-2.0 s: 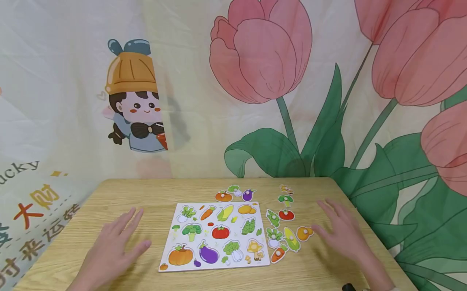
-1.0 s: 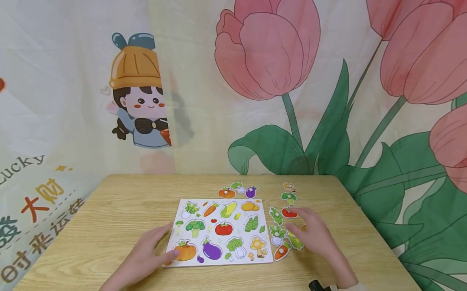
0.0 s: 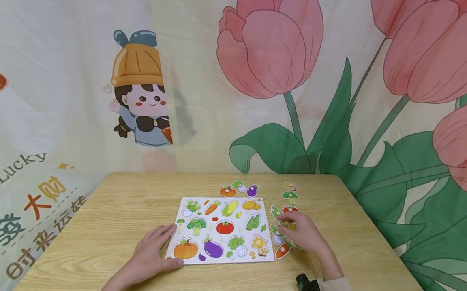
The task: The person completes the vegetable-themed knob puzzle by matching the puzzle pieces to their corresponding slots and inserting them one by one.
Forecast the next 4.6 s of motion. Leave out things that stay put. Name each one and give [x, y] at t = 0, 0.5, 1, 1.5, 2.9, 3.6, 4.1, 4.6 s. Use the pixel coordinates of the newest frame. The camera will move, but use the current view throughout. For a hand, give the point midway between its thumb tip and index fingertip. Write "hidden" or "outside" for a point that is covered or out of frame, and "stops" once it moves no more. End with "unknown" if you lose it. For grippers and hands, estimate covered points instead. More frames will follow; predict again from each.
white radish puzzle piece: [278, 234] [278, 234] [278, 234] [277, 235] [278, 233] [273, 228] [267, 222] [258, 214]
right hand: [264, 221] [265, 225] [264, 228] [264, 230] [265, 231] [261, 224] [254, 218] [246, 211]

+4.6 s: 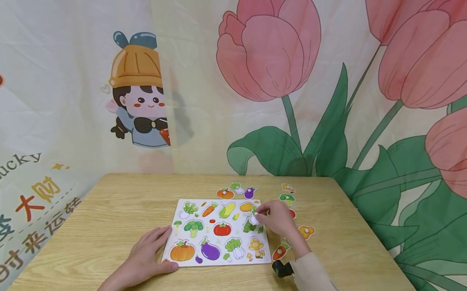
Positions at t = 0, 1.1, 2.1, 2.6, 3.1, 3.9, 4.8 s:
white radish puzzle piece: [255, 216] [236, 211] [218, 212] [211, 212] [203, 212] [195, 211] [189, 212]
right hand: [243, 213] [224, 207] [208, 208] [201, 209] [194, 209] [186, 209] [181, 209]

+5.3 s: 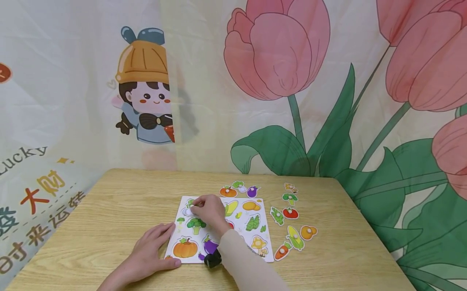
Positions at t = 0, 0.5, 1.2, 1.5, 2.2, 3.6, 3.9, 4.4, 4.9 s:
right hand: [182, 205] [180, 204] [179, 204] [179, 204] [179, 204] [204, 194] [212, 195] [242, 204] [264, 222]

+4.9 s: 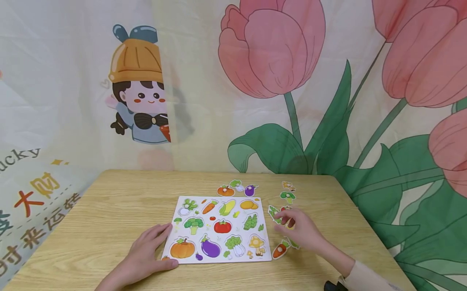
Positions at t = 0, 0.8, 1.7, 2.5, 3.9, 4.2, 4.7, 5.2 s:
orange carrot puzzle piece: [279, 251] [279, 251] [279, 252] [279, 251] [258, 232] [250, 227] [241, 219] [233, 213]
right hand: [262, 221] [267, 241] [265, 248] [265, 247] [246, 229] [238, 225] [229, 217] [223, 211]

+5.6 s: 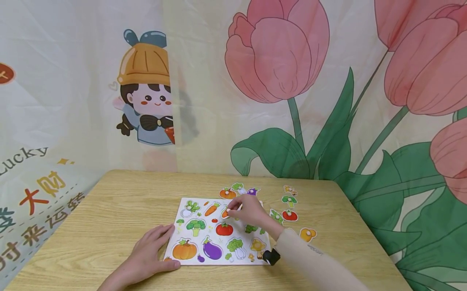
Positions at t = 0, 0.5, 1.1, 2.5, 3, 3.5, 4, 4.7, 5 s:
orange carrot puzzle piece: [227, 213] [218, 208] [213, 207] stops
right hand: [217, 210] [209, 206] [203, 204] [200, 207] [200, 208] [199, 208] [202, 206] [227, 205] [249, 213]

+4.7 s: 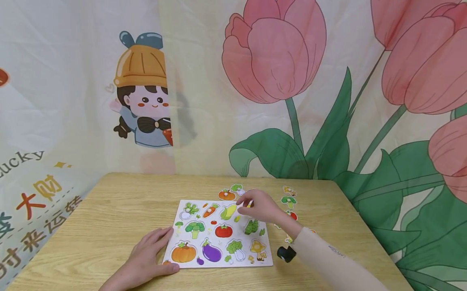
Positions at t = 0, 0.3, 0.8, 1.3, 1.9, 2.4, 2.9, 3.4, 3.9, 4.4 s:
yellow corn puzzle piece: [294, 241] [294, 241] [294, 241] [294, 241] [294, 240] [291, 239] [283, 235] [270, 231] [256, 228] [245, 224]
right hand: [226, 207] [248, 215] [274, 228] [279, 235] [280, 237] [279, 237] [271, 232] [258, 229] [246, 225] [235, 218]

